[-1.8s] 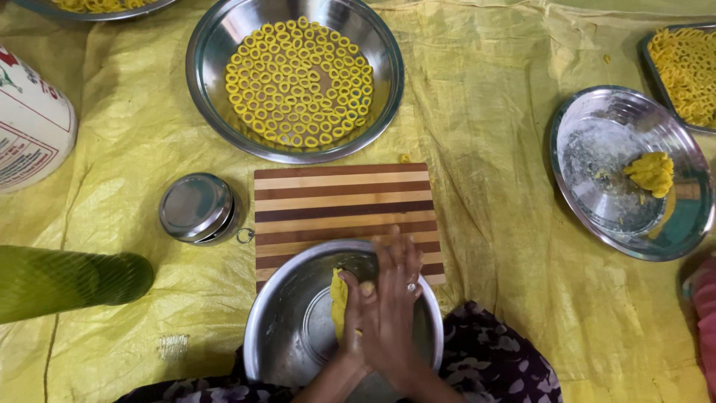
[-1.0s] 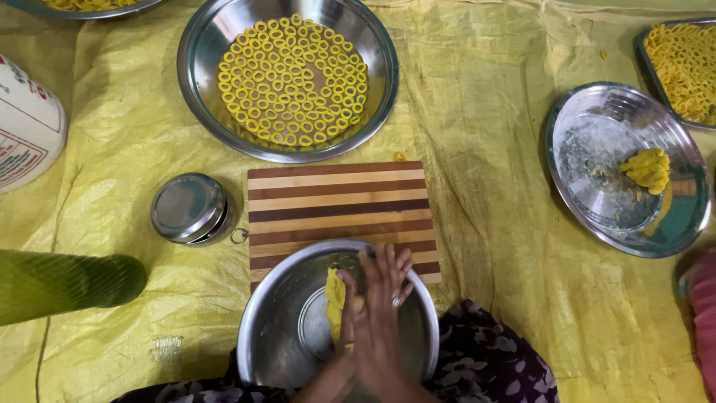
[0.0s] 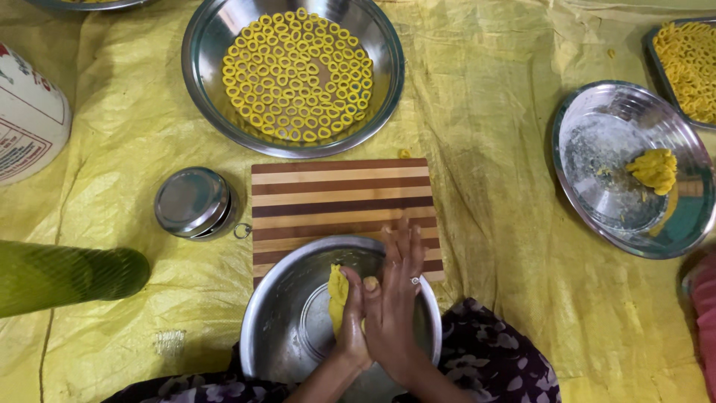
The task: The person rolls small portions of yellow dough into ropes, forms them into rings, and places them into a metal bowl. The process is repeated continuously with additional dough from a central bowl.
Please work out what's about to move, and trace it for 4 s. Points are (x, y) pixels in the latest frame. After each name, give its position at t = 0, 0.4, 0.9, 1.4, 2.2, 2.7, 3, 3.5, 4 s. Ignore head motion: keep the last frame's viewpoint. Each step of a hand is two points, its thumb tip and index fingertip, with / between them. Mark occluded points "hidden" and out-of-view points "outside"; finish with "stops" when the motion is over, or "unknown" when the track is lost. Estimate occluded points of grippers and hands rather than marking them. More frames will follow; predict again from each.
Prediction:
small piece of yellow dough (rope/ring): hidden hidden hidden (392, 314) (387, 315) (379, 326) (334, 292) (313, 297) (315, 297)
left hand: (345, 276)/(397, 264) (346, 275)/(391, 244) (356, 279)/(395, 252) (356, 274)/(416, 258) (352, 270)/(410, 258) (335, 270)/(410, 249) (276, 249)/(347, 202) (258, 246)/(328, 193) (270, 249)/(337, 196)
right hand: (375, 281)/(392, 230) (361, 287)/(384, 243) (364, 281)/(392, 242) (432, 243)/(448, 202) (383, 256)/(394, 227) (412, 245)/(433, 203) (347, 325)/(373, 259) (314, 387)/(349, 306) (317, 381)/(350, 309)

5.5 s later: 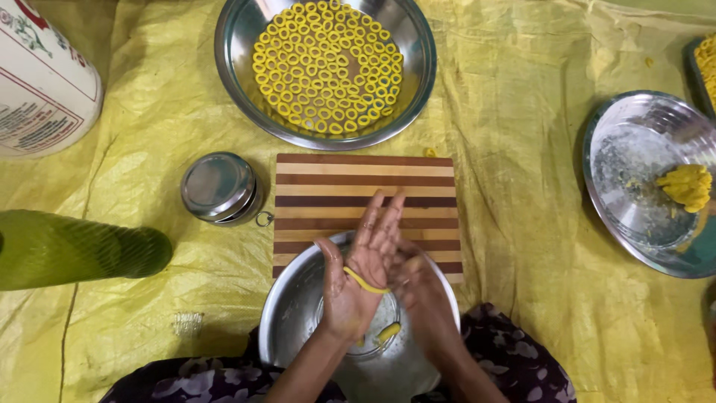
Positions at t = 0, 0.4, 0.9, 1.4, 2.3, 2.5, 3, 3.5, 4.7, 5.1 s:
small piece of yellow dough (rope/ring): (365, 284) (372, 279) (412, 245) (411, 245) (404, 250) (404, 252) (396, 243) (368, 233) (391, 339) (375, 395)
left hand: (316, 239)/(383, 193) (368, 234)/(383, 195) (392, 254)/(403, 254) (390, 253)/(394, 248) (396, 263)/(406, 252) (393, 263)/(406, 254) (390, 253)/(393, 242) (358, 232)/(363, 227) (386, 354)/(387, 341) outside
right hand: (412, 264)/(402, 241) (383, 285)/(378, 270) (436, 248)/(432, 239) (436, 251)/(432, 238) (417, 260)/(418, 249) (416, 260)/(418, 249) (427, 261)/(420, 252) (404, 308)/(387, 305) outside outside

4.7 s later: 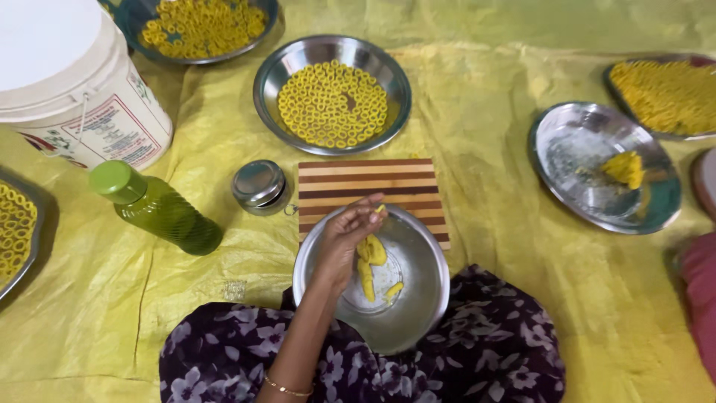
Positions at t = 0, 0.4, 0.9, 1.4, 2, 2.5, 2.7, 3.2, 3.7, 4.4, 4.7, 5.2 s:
small piece of yellow dough (rope/ring): (379, 209) (371, 233) (363, 258) (375, 267) (385, 264) (380, 263) (381, 261) (378, 171) (360, 75) (346, 65) hidden hidden
left hand: (377, 219)/(377, 212) (378, 246)/(375, 239) (356, 255)/(366, 239) (370, 261)/(376, 261) (374, 267)/(376, 263) (369, 263)/(371, 262) (362, 254)/(368, 250) (284, 165)/(295, 165) (271, 170)/(282, 169) (278, 182)/(286, 178) (268, 167)/(279, 166) (286, 164)/(288, 159)
right hand: (401, 269)/(389, 259) (432, 334)/(415, 313) (410, 304)/(394, 283) (385, 272)/(376, 259) (397, 270)/(393, 255) (389, 272)/(387, 257) (388, 268)/(387, 255) (389, 179)/(388, 171) (364, 78)/(360, 73) (350, 77)/(346, 63) (358, 90)/(356, 82) (442, 283)/(439, 278)

